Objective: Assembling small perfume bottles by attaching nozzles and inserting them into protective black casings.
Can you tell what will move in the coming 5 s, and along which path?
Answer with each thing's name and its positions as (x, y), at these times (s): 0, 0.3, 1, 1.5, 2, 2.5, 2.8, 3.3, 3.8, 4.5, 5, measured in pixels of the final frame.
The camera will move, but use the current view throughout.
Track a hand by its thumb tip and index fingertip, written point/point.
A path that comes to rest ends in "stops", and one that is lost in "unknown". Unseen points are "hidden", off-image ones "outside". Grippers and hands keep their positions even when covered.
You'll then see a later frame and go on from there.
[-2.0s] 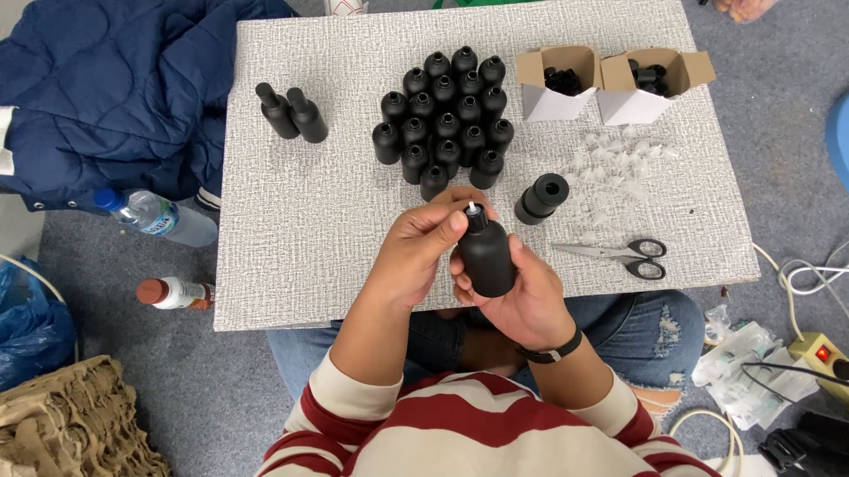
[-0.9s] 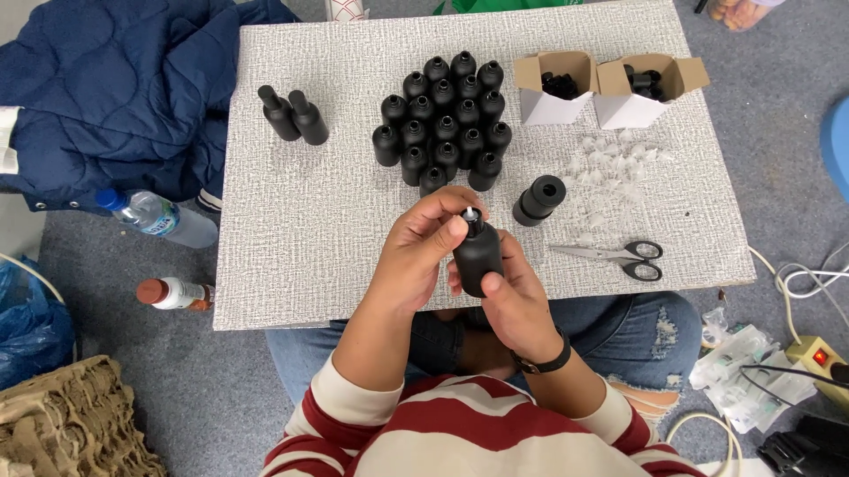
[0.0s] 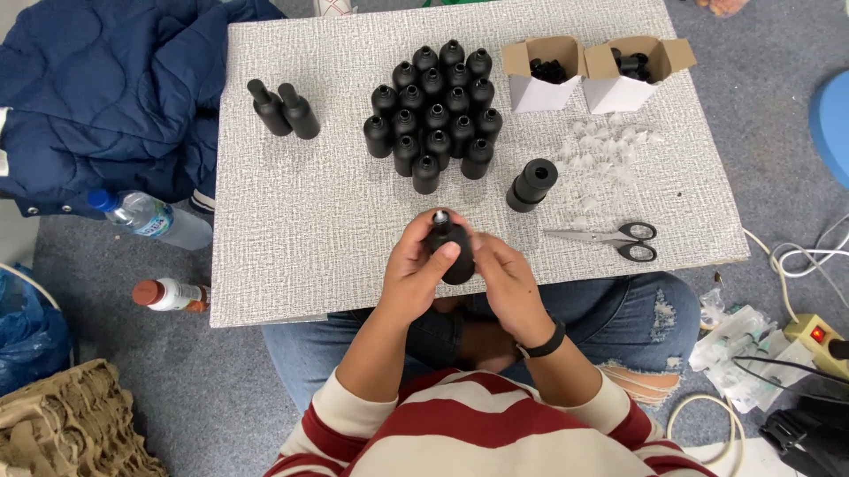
matte black perfume bottle: (450, 248) (434, 228) (444, 221) (440, 219) (442, 222) (442, 221) (443, 220) (441, 220) (437, 220) (459, 226) (466, 239)
black cylindrical pressing tool: (532, 184) (532, 184) (530, 173) (541, 131) (517, 169) (521, 179) stops
small black spray nozzle cap: hidden hidden hidden hidden hidden hidden hidden hidden (591, 67) (527, 188) (513, 206)
left hand: (453, 243)/(455, 219) (454, 231)/(441, 213) (465, 223)/(451, 205) (461, 222)/(451, 204) (462, 223)/(448, 208) (461, 222)/(449, 207) (462, 221)/(452, 204) (461, 221)/(452, 205) (461, 224)/(435, 206) (470, 222)/(468, 197) (477, 222)/(479, 212)
right hand: (482, 240)/(461, 249) (517, 205)/(521, 188) (511, 187)/(548, 172) (504, 171)/(600, 122) (496, 182)/(548, 138) (567, 92)/(572, 90) (547, 38)/(535, 42) (551, 65)/(544, 80) (601, 66)/(595, 54) (545, 188)/(530, 177) (527, 200)/(516, 193)

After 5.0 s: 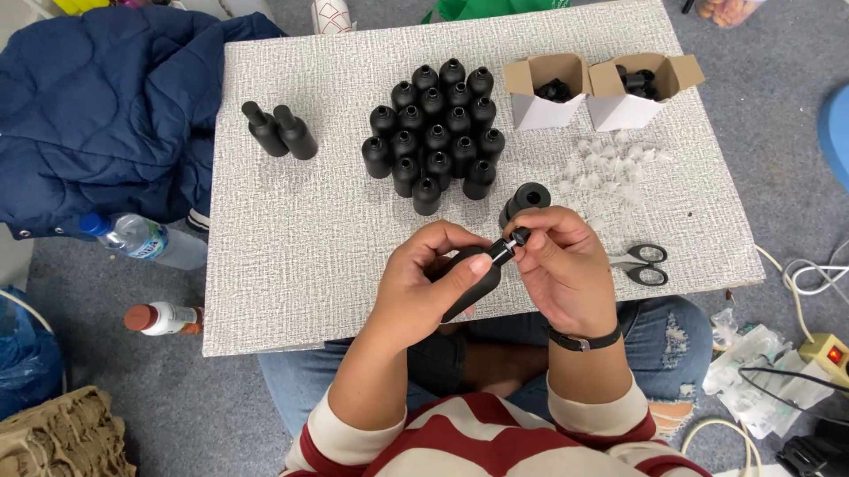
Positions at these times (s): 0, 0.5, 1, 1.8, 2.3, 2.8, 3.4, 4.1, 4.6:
matte black perfume bottle: (470, 277) (472, 291) (468, 297) (467, 295) (467, 295) (465, 294) (459, 292) (468, 258) (482, 261)
small black spray nozzle cap: (519, 237) (512, 248) (505, 255) (497, 251) (492, 252) (484, 251) (477, 251) (478, 222) (474, 221)
left hand: (481, 259)/(483, 247) (476, 261)/(485, 260) (475, 262)/(488, 257) (469, 263)/(494, 237) (462, 262)/(490, 240) (457, 260)/(482, 240) (450, 257)/(474, 241) (449, 259)/(446, 207) (451, 226)/(460, 207)
right hand: (533, 232)/(521, 224) (527, 243)/(514, 236) (506, 257)/(504, 244) (503, 251)/(507, 244) (505, 247)/(507, 244) (495, 252)/(493, 246) (491, 250)/(487, 247) (467, 261)/(462, 221) (470, 262)/(467, 236)

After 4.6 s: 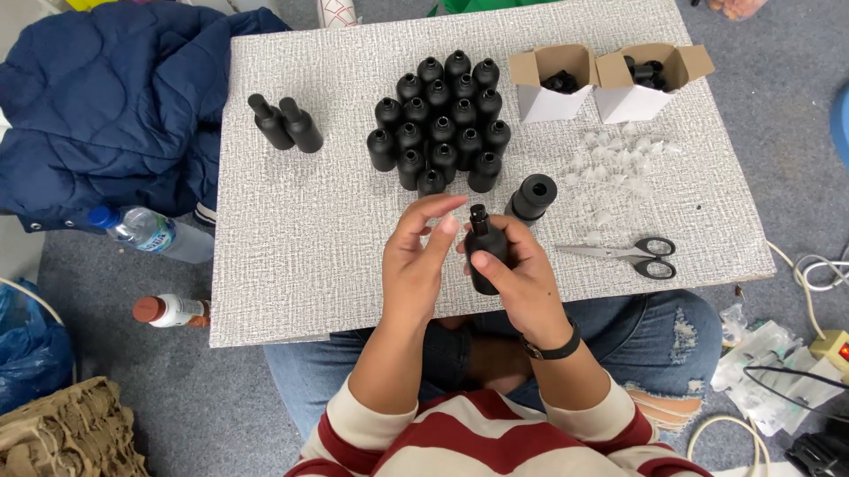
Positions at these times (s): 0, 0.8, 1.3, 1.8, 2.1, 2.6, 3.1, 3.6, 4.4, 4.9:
matte black perfume bottle: (486, 252) (488, 265) (503, 244) (487, 230) (474, 230) (476, 241) (479, 238) (482, 240) (476, 249) (480, 251)
small black spray nozzle cap: (478, 212) (483, 214) (511, 194) (484, 178) (467, 176) (484, 184) (487, 181) (488, 181) (477, 193) (483, 191)
left hand: (454, 216)/(463, 197) (474, 230)/(484, 224) (491, 257)/(482, 217) (469, 239)/(465, 200) (452, 233)/(458, 201) (448, 244)/(457, 215) (475, 259)/(465, 205) (461, 255)/(461, 214) (472, 269)/(472, 222) (464, 254)/(486, 224)
right hand: (473, 252)/(471, 227) (513, 241)/(484, 237) (528, 237)/(523, 215) (489, 260)/(509, 199) (459, 268)/(491, 195) (476, 264)/(504, 203) (474, 262)/(509, 200) (471, 269)/(510, 205) (466, 271)/(499, 210) (466, 280)/(505, 207)

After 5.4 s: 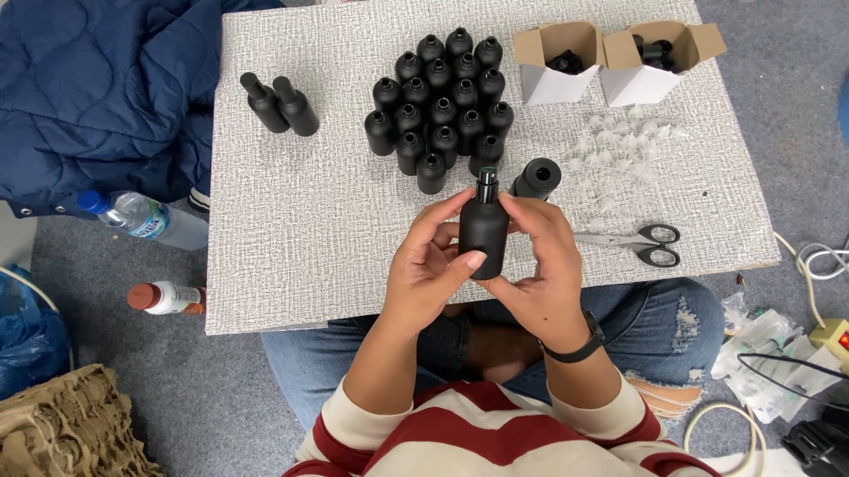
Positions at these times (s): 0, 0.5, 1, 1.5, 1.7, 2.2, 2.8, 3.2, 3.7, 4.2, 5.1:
matte black perfume bottle: (483, 233) (478, 235) (479, 234) (479, 237) (477, 244) (475, 241) (485, 200) (485, 186) (487, 189) (492, 191) (481, 200)
small black spray nozzle cap: (488, 176) (478, 173) (477, 172) (479, 175) (478, 182) (476, 178) (486, 130) (484, 111) (493, 114) (502, 117) (493, 129)
left hand: (483, 255)/(466, 194) (460, 248)/(456, 196) (466, 245)/(458, 201) (458, 242)/(463, 207) (460, 251)/(459, 211) (472, 257)/(459, 206) (464, 208)/(462, 160) (456, 191)/(459, 148) (461, 202)/(458, 148) (465, 206)/(465, 147) (453, 204)/(442, 201)
right hand: (469, 257)/(509, 195) (467, 267)/(503, 197) (470, 265)/(505, 198) (467, 269)/(502, 198) (463, 275)/(501, 202) (464, 271)/(502, 201) (469, 243)/(521, 161) (475, 231)/(523, 152) (474, 234)/(524, 155) (474, 230)/(531, 151) (464, 237)/(513, 161)

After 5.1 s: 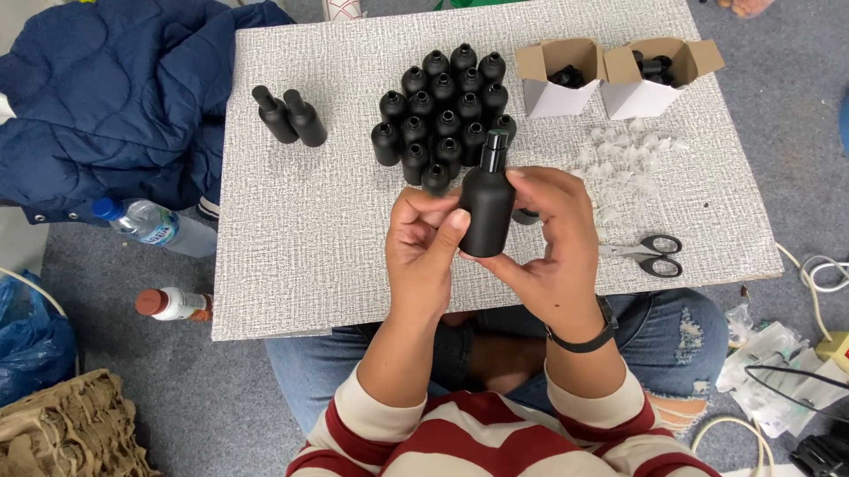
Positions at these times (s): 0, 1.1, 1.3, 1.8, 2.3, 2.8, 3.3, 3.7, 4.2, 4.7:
matte black perfume bottle: (486, 208) (482, 230) (487, 228) (486, 230) (483, 230) (489, 236) (483, 239) (485, 237) (484, 235) (493, 225)
small black spray nozzle cap: (497, 140) (488, 172) (495, 168) (493, 171) (490, 165) (498, 172) (487, 174) (489, 171) (490, 175) (508, 171)
left hand: (458, 212)/(447, 210) (464, 230)/(476, 199) (469, 222)/(484, 195) (465, 225)/(472, 206) (470, 241)/(472, 208) (483, 267)/(476, 212) (479, 266)/(481, 207) (468, 248)/(471, 197) (469, 249)/(470, 202) (477, 242)/(471, 194)
right hand: (468, 244)/(517, 171) (464, 257)/(502, 190) (467, 257)/(511, 188) (468, 253)/(513, 193) (470, 264)/(509, 194) (473, 264)/(515, 195) (470, 282)/(510, 195) (469, 279)/(513, 193) (467, 286)/(513, 191) (475, 266)/(527, 193)

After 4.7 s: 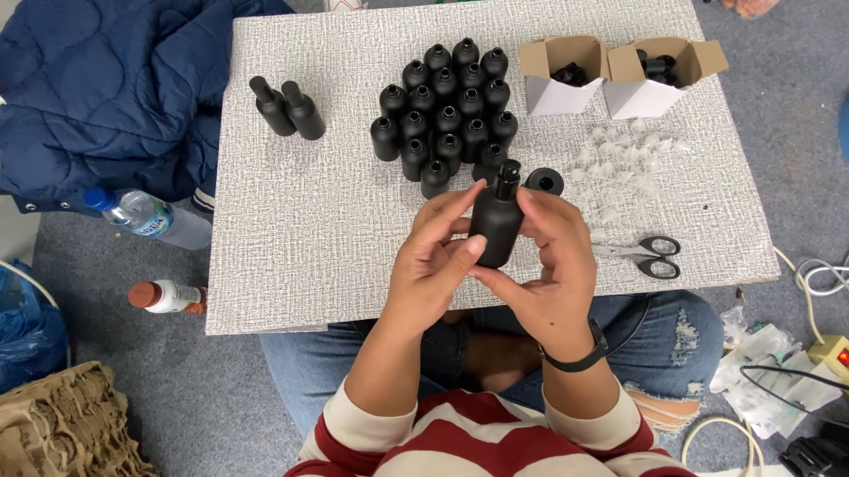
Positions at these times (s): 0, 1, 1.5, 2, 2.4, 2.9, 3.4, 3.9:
matte black perfume bottle: (495, 224) (487, 232) (487, 240) (493, 236) (495, 235) (498, 239) (491, 232) (475, 238)
small black spray nozzle cap: (511, 170) (501, 166) (500, 177) (508, 179) (511, 177) (509, 178) (503, 175) (477, 178)
left hand: (478, 241)/(472, 192) (465, 241)/(475, 188) (479, 253)/(473, 194) (472, 251)/(472, 207) (490, 256)/(478, 197) (488, 257)/(480, 197) (498, 269)/(474, 194) (477, 257)/(466, 202)
right hand: (475, 266)/(530, 193) (476, 270)/(521, 194) (472, 267)/(515, 203) (479, 265)/(525, 200) (481, 260)/(530, 198) (482, 260)/(528, 196) (485, 266)/(522, 197) (472, 268)/(495, 202)

